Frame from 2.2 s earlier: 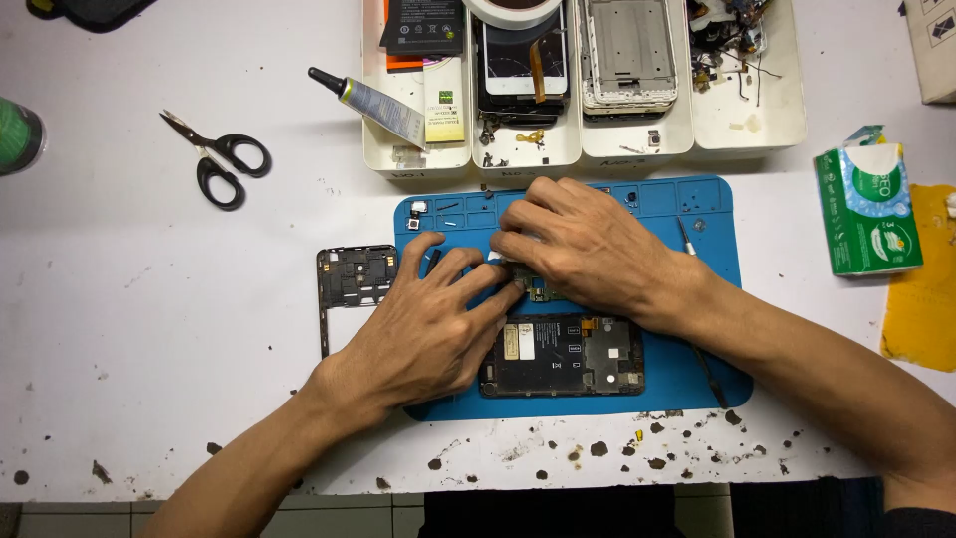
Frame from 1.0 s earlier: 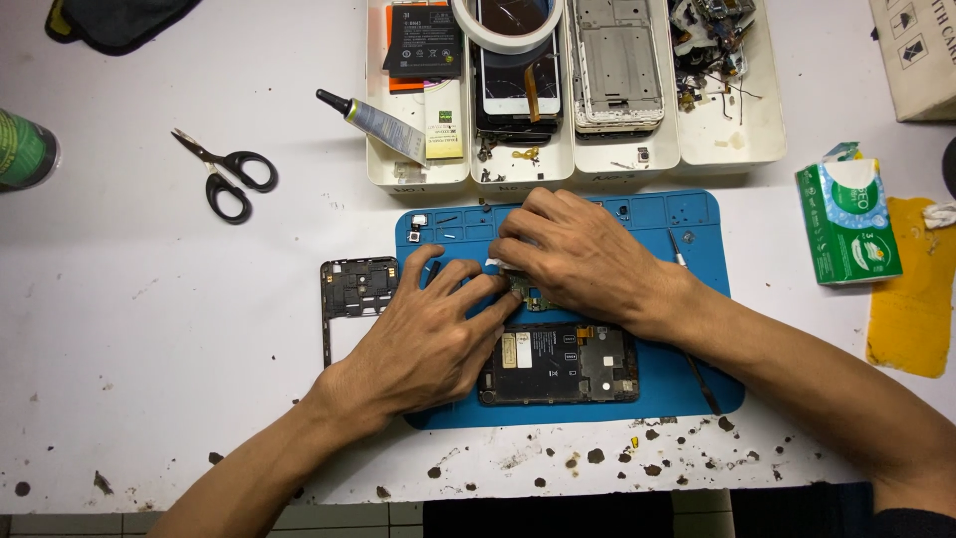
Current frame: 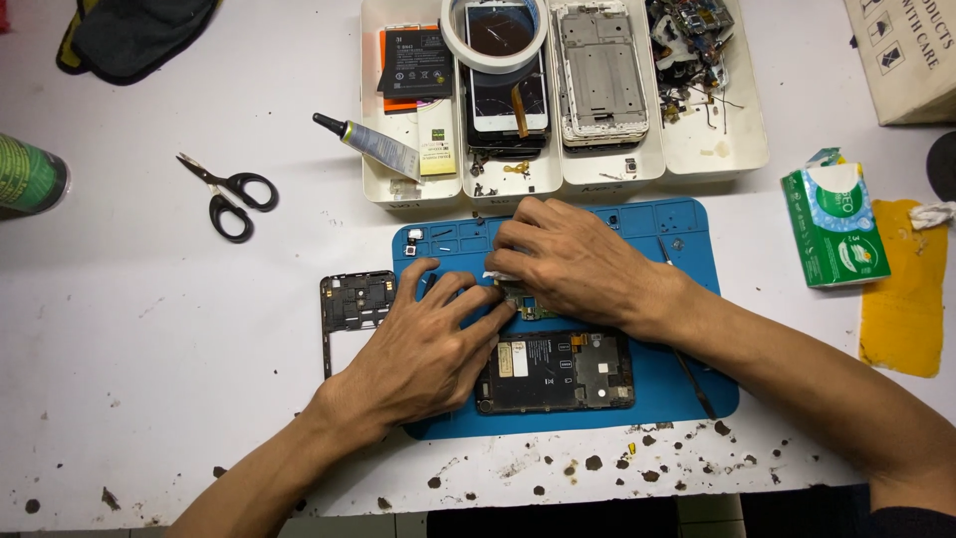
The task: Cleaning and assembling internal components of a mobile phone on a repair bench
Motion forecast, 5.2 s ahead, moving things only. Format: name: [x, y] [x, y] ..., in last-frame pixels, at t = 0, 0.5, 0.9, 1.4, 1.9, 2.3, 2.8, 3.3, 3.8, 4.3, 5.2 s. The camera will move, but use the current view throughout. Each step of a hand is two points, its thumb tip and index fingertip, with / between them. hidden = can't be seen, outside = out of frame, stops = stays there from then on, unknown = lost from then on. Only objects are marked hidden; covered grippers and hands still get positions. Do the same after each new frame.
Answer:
crumpled white tissue: [494, 276] [501, 282] [564, 204] [610, 261] [629, 236] [643, 228] [624, 247] [595, 281] stops
left hand: [494, 334]/[510, 311] [493, 333]/[509, 310] [488, 321]/[505, 294] [437, 253]/[444, 233] [457, 277]/[474, 260] [449, 267]/[460, 247] [479, 277]/[505, 263] [521, 324]/[529, 297] stops
right hand: [503, 259]/[503, 265] [504, 274]/[506, 274] [540, 213]/[532, 209] [573, 282]/[572, 258] [614, 231]/[583, 203] [607, 234]/[604, 204] [590, 249]/[580, 239] [566, 277]/[550, 271] [555, 274]/[544, 270] [555, 260]/[545, 256] [553, 270]/[543, 267]

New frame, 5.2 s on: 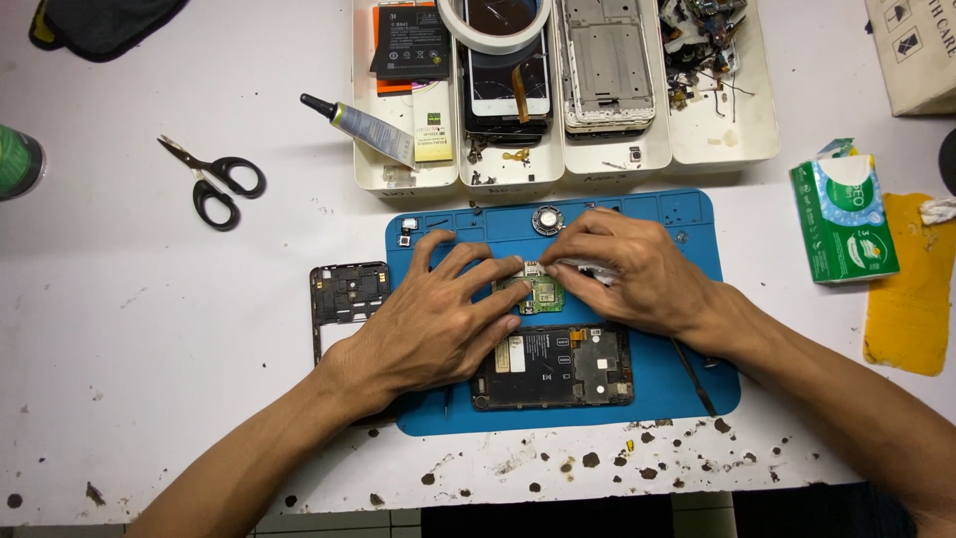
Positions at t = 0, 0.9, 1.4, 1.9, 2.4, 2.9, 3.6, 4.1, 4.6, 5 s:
crumpled white tissue: [593, 272] [593, 267] [581, 278] [619, 233] [572, 268] [555, 260] [529, 270] [567, 257] [572, 257] [553, 263]
right hand: [551, 263]/[541, 260] [551, 262]/[543, 260] [544, 272]/[535, 267] [579, 240]/[573, 224] [557, 277]/[536, 269] [543, 260]/[530, 259] [539, 280]/[535, 279] [542, 256]/[539, 250] stops

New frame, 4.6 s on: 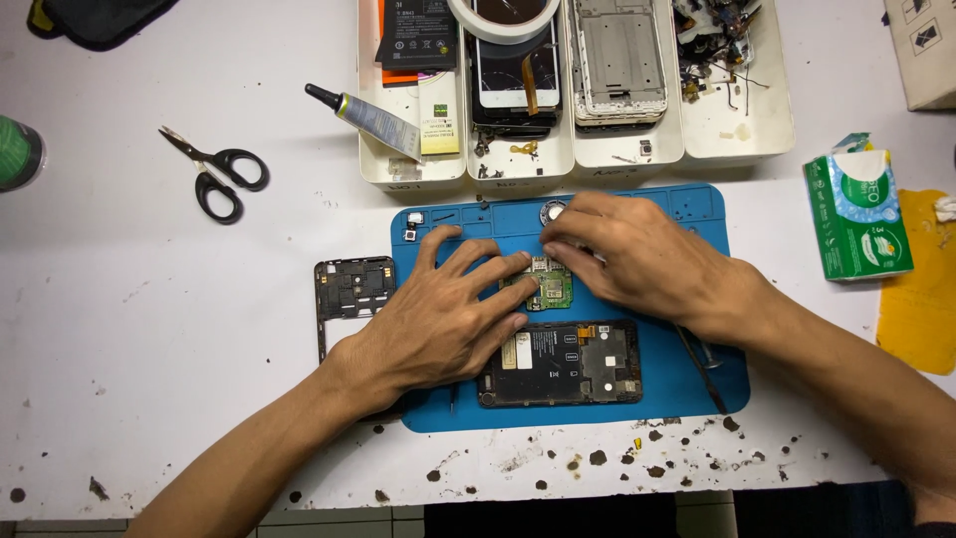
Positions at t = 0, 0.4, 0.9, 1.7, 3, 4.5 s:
crumpled white tissue: [583, 251] [564, 257] [541, 264] [600, 238] [600, 253] [583, 255]
right hand: [552, 244]/[546, 241] [551, 250]/[547, 247] [549, 255]/[546, 251] [571, 246]/[557, 227] [563, 263]/[552, 259] [549, 257]/[545, 256]

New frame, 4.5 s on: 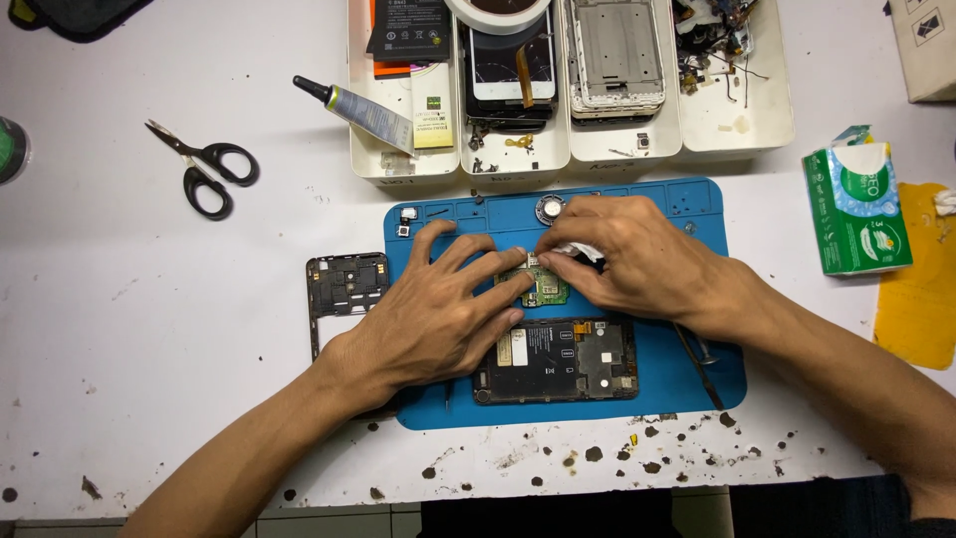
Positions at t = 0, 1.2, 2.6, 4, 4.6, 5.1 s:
crumpled white tissue: [578, 251] [578, 245] [607, 216] [579, 278] [627, 242] [618, 233]
left hand: [520, 310]/[528, 283] [521, 311]/[529, 282] [522, 311]/[531, 281] [520, 309]/[529, 279] [534, 272]/[559, 237] [589, 248]/[611, 246]
right hand: [543, 253]/[539, 252] [544, 246]/[543, 245] [559, 230]/[555, 221] [564, 276]/[544, 272] [604, 248]/[583, 223] [599, 247]/[584, 206]

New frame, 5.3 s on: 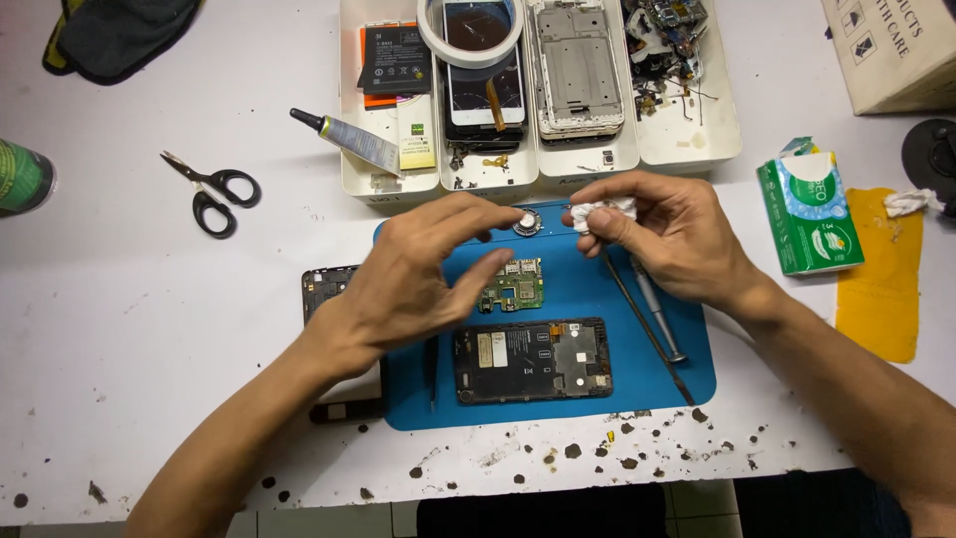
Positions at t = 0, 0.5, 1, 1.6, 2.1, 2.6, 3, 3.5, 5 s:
crumpled white tissue: [602, 214] [560, 245] [534, 232] [529, 253] [545, 249] [545, 251] [542, 256] stops
left hand: [502, 246]/[525, 219] [546, 262]/[556, 239] [505, 218]/[531, 210] [493, 309]/[504, 291] stops
right hand: [591, 214]/[574, 194] [554, 249]/[553, 228] [543, 225]/[529, 223] [535, 254]/[526, 254] [532, 248]/[523, 245] [529, 252]/[523, 247] [529, 254]/[522, 251] [529, 252]/[522, 250] [538, 257]/[531, 257]

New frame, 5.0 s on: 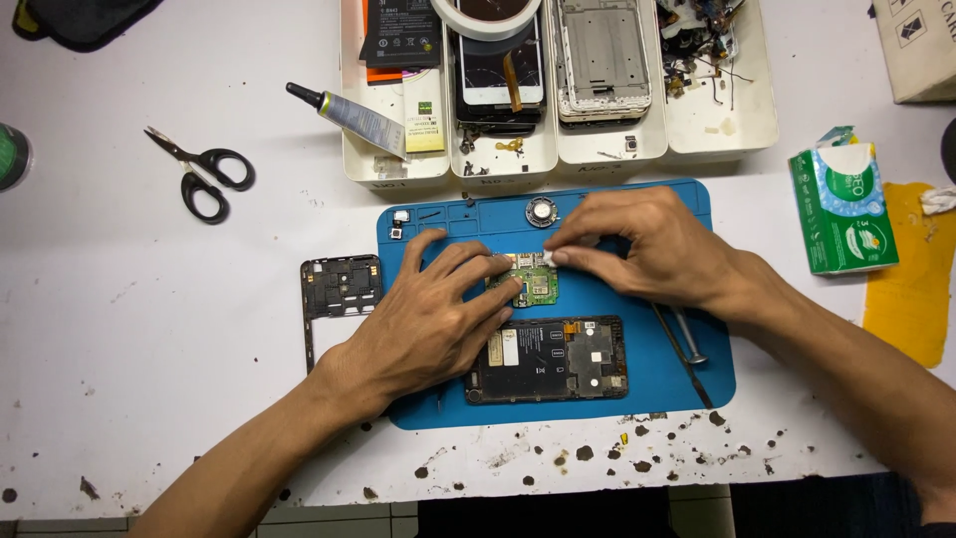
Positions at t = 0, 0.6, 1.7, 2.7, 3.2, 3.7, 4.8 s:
crumpled white tissue: [559, 254] [553, 256] [567, 253] [581, 256] [587, 249] [583, 230] [582, 258]
left hand: [509, 308]/[520, 286] [509, 307]/[520, 285] [507, 307]/[519, 285] [509, 307]/[520, 285] [509, 307]/[522, 283] [502, 305]/[513, 286] [494, 309]/[496, 291]
right hand: [557, 251]/[548, 251] [559, 251]/[554, 253] [566, 258]/[549, 253] [563, 261]/[549, 263] [559, 253]/[545, 251] [571, 240]/[561, 220] [561, 260]/[550, 261]

